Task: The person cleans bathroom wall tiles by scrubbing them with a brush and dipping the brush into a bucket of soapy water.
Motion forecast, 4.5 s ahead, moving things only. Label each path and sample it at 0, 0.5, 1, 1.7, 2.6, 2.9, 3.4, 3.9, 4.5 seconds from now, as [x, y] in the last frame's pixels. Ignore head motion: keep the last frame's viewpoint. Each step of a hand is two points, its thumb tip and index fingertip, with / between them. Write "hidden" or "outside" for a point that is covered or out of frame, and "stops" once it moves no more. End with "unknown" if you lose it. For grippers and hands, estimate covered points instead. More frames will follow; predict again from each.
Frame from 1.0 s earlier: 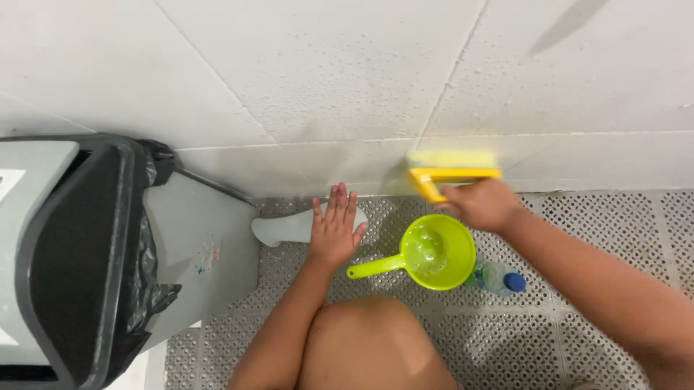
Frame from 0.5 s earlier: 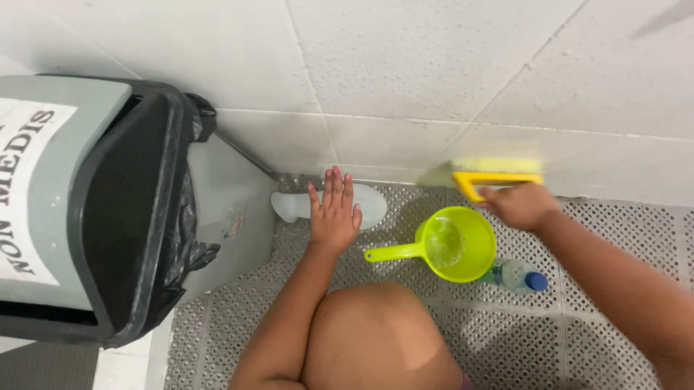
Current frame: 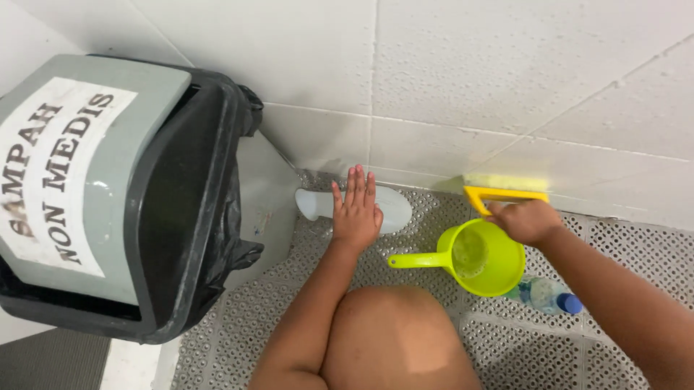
yellow scrub brush: [505, 192] [511, 190] [507, 187] [467, 172] [442, 173] [500, 176] [631, 188] [674, 199] outside
left hand: [375, 206]/[367, 172] [360, 201]/[348, 167] [358, 203]/[342, 169] [352, 200]/[336, 166] [364, 202]/[351, 166] [376, 203]/[370, 166] [402, 199]/[400, 163] [509, 234]/[535, 194] [478, 237]/[487, 196]
right hand: [480, 219]/[483, 204] [487, 216]/[487, 198] [478, 213]/[480, 197] [450, 204]/[456, 190] [427, 205]/[434, 192] [477, 211]/[486, 197] [591, 219]/[611, 197] [641, 216]/[647, 205] outside/[685, 217]

